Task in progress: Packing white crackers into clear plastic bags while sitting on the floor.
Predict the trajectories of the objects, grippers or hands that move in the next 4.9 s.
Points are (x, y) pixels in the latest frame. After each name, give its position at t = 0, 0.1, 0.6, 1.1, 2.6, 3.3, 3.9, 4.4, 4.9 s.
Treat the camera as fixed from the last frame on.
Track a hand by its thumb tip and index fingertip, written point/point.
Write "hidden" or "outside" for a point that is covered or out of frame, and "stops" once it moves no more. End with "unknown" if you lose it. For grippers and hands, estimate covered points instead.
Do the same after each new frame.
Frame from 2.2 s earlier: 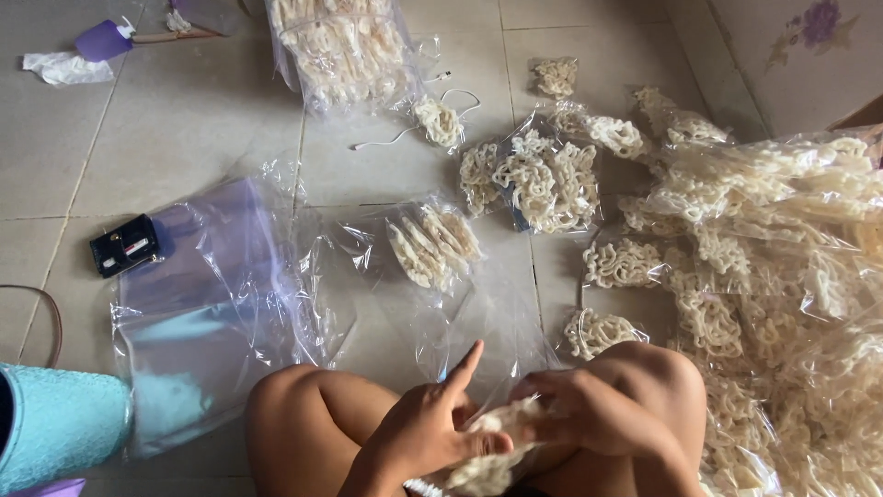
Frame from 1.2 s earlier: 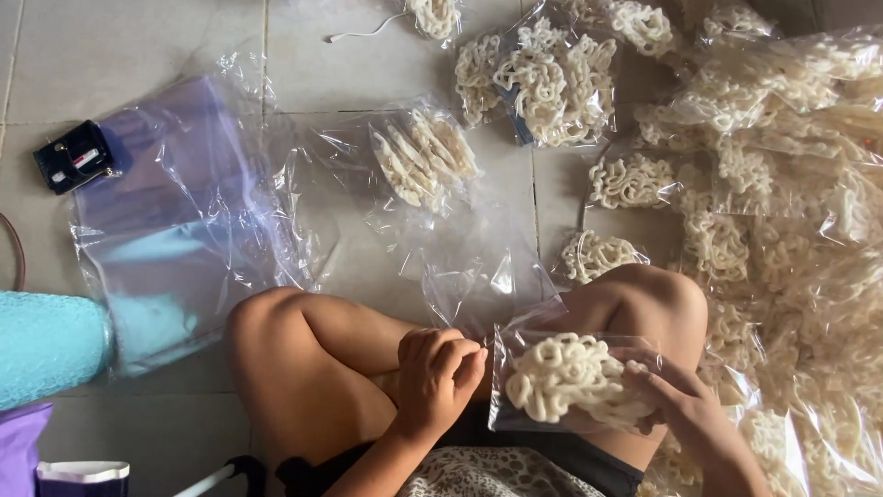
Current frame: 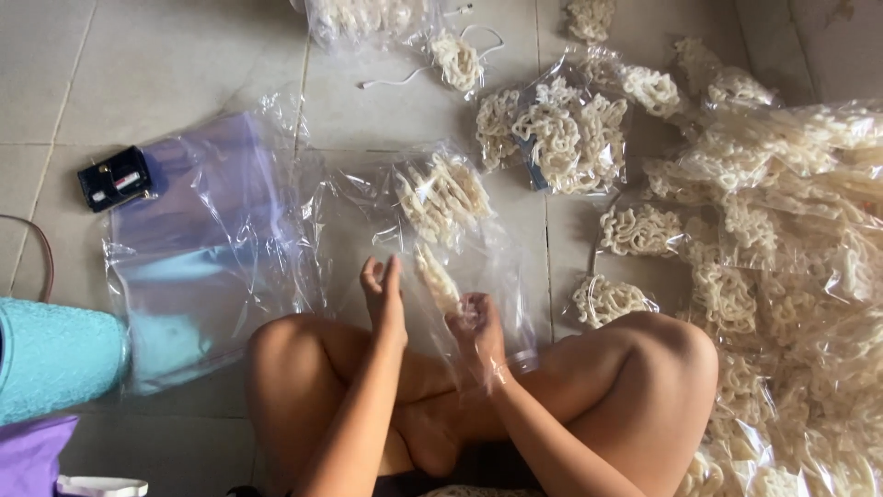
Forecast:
small clear packet of white crackers: (439, 280) (428, 275) (409, 242) (411, 227) (389, 230) stops
left hand: (401, 257)/(381, 261) (396, 240)/(388, 259) (444, 286)/(424, 278) (421, 228)/(408, 245) (388, 241)/(384, 253) (377, 240)/(379, 251) (375, 241)/(382, 247) (374, 242)/(374, 248) (370, 244)/(368, 253)
right hand: (446, 312)/(464, 297) (441, 308)/(453, 298) (434, 269)/(432, 257) (419, 281)/(428, 289) (465, 215)/(469, 207) (473, 232)/(470, 239) (422, 263)/(439, 236) (432, 247)/(451, 253) (411, 264)/(446, 228)

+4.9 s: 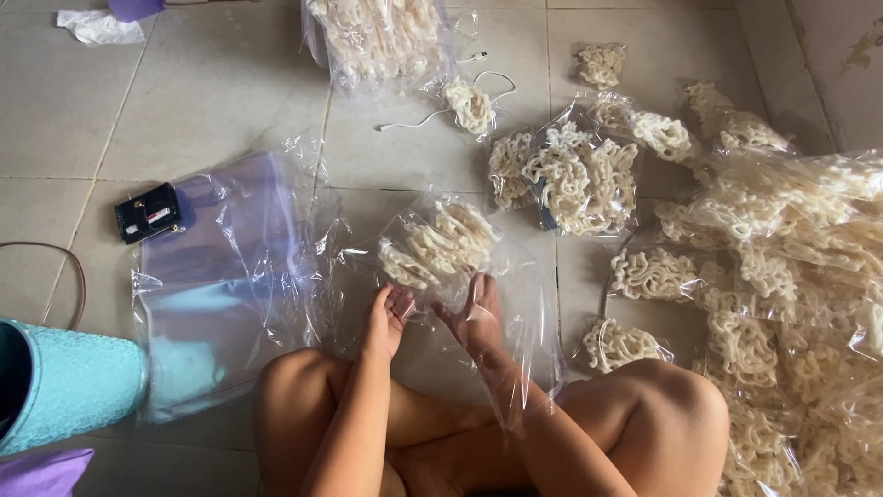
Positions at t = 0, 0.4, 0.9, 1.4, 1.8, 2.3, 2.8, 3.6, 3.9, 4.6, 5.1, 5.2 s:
left hand: (389, 281)/(387, 290) (403, 289)/(403, 294) (391, 282)/(388, 291) (392, 276)/(395, 284) (402, 281)/(406, 290) (407, 289)/(410, 297) stops
right hand: (429, 305)/(465, 269) (440, 286)/(462, 280) (441, 302)/(454, 280) (435, 319)/(455, 289) (436, 319)/(455, 293) stops

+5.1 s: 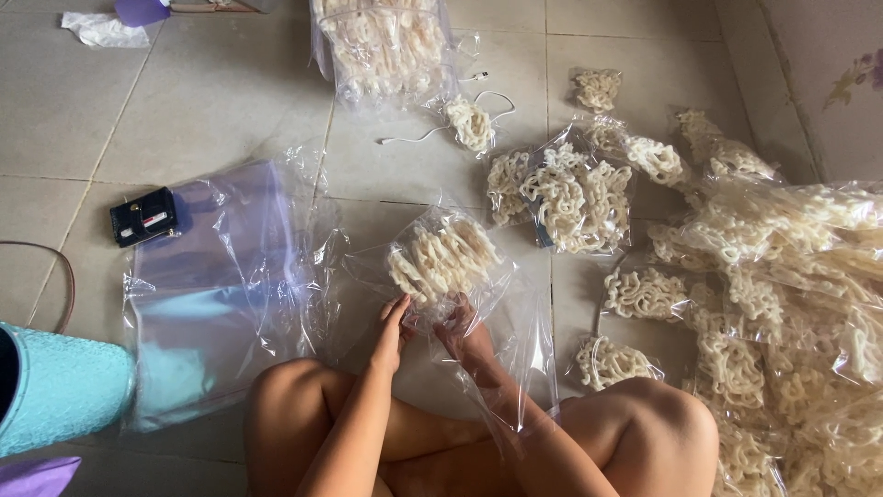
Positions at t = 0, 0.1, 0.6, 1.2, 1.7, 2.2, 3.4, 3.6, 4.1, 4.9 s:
large clear plastic bag holding cracker packets: (473, 313) (474, 313) (473, 311) (470, 307) (489, 320) (497, 331) (481, 323) (480, 322) (479, 321) (469, 293)
small clear packet of white crackers: hidden hidden hidden hidden hidden (682, 317) (682, 317) (682, 317) (680, 315) (759, 279)
left hand: (409, 292)/(407, 298) (409, 292)/(407, 298) (410, 292)/(407, 299) (402, 285)/(401, 286) (411, 294)/(411, 288) (417, 292)/(419, 290) (418, 303)/(422, 298) (418, 303)/(422, 298) (423, 301)/(422, 294) (426, 274)/(415, 269)
right hand: (436, 327)/(450, 299) (436, 327)/(451, 299) (437, 327)/(448, 298) (454, 356)/(458, 319) (506, 431)/(493, 393) outside/(526, 459) (675, 355)/(693, 312) (674, 359)/(698, 313) (683, 360)/(698, 326) (769, 334)/(779, 307)

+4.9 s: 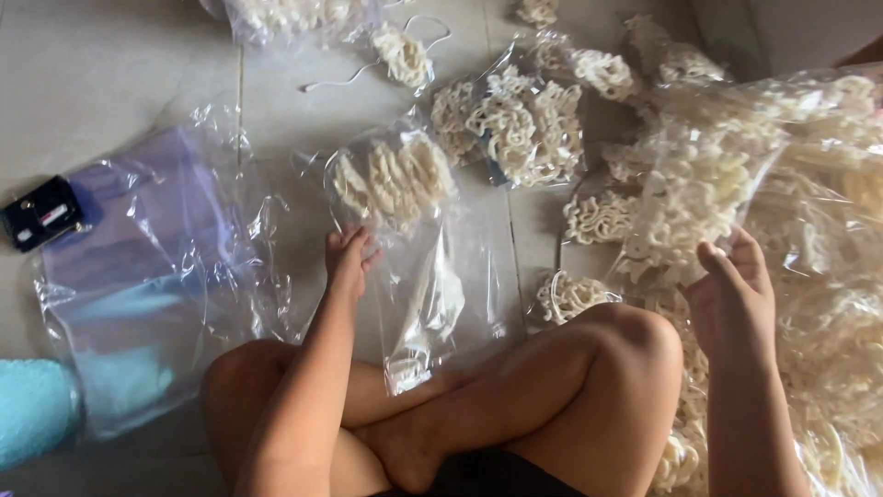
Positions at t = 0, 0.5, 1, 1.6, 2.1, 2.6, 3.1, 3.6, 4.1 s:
large clear plastic bag holding cracker packets: (414, 246) (412, 219) (412, 219) (398, 226) (403, 234) (412, 249) (392, 259) (387, 270) (421, 309)
small clear packet of white crackers: (694, 200) (597, 260) (589, 277) (471, 405) (448, 399) (462, 317) (411, 308) (390, 308) (385, 316)
left hand: (364, 232)/(353, 228) (411, 296)/(373, 255) (409, 341)/(406, 304) (408, 329)/(409, 322) (405, 332)/(407, 320) (412, 348)/(429, 319) (452, 364)/(467, 338) (459, 360)/(457, 354) (463, 383)/(462, 359)
right hand: (708, 253)/(717, 223) (649, 274)/(617, 256) (625, 276)/(600, 275) (500, 360)/(492, 364) (485, 359)/(468, 351) (497, 319)/(491, 300) (454, 330)/(450, 304) (425, 348)/(433, 315) (415, 333)/(420, 285)

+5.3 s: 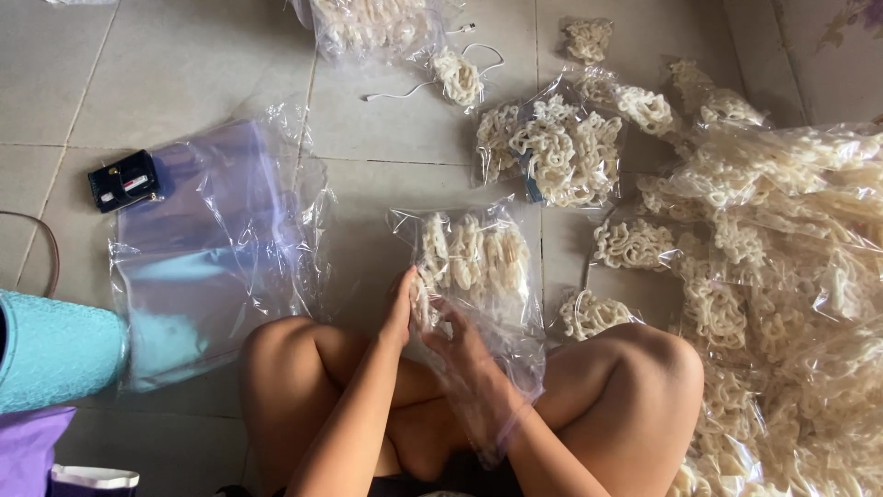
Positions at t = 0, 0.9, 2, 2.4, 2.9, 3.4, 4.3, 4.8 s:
large clear plastic bag holding cracker packets: (476, 311) (482, 315) (500, 322) (488, 318) (495, 314) (487, 304) (468, 304) (464, 306)
small clear packet of white crackers: (426, 304) (419, 297) (428, 284) (422, 264) (419, 269) hidden hidden hidden
left hand: (413, 267)/(414, 271) (402, 264)/(407, 277) (436, 283)/(424, 291) (439, 287)/(427, 286) (433, 258)/(402, 221) (446, 268)/(441, 233) (467, 262)/(466, 229) (485, 267)/(487, 236)
right hand: (419, 338)/(430, 310) (417, 326)/(434, 304) (443, 330)/(460, 312) (424, 308)/(427, 297) (445, 316)/(445, 309) (453, 297)/(467, 277) (449, 294)/(476, 266) (456, 274)/(480, 255)

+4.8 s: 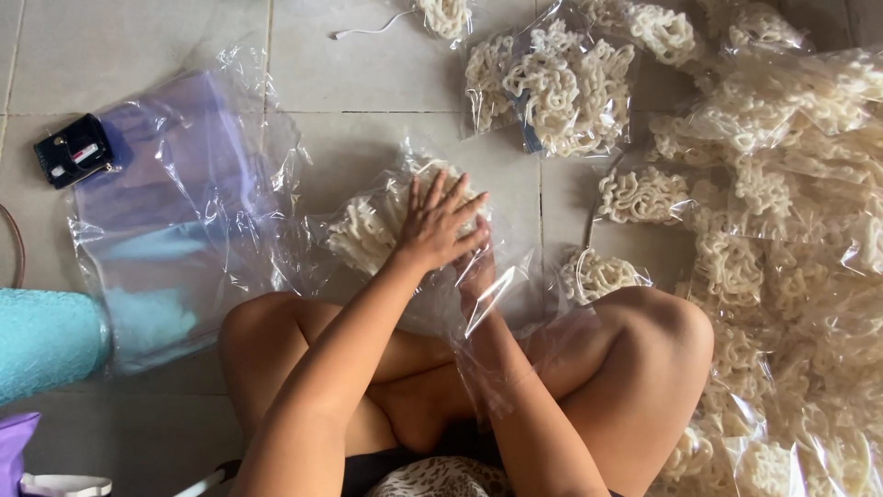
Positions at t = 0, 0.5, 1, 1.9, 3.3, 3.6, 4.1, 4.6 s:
large clear plastic bag holding cracker packets: (462, 273) (461, 280) (444, 254) (447, 274) (448, 266) (443, 248) (445, 249) (439, 242)
left hand: (485, 232)/(487, 197) (478, 253)/(485, 219) (472, 183)/(468, 147) (459, 195)/(461, 167) (425, 214)/(432, 182) (440, 211)/(443, 178) (438, 215)/(440, 181) (416, 210)/(421, 176)
right hand: (454, 239)/(481, 216) (449, 244)/(482, 218) (467, 227)/(500, 184) (450, 202)/(457, 195) (468, 212)/(474, 211) (449, 206)/(454, 188) (429, 233)/(437, 205) (429, 249)/(416, 245)

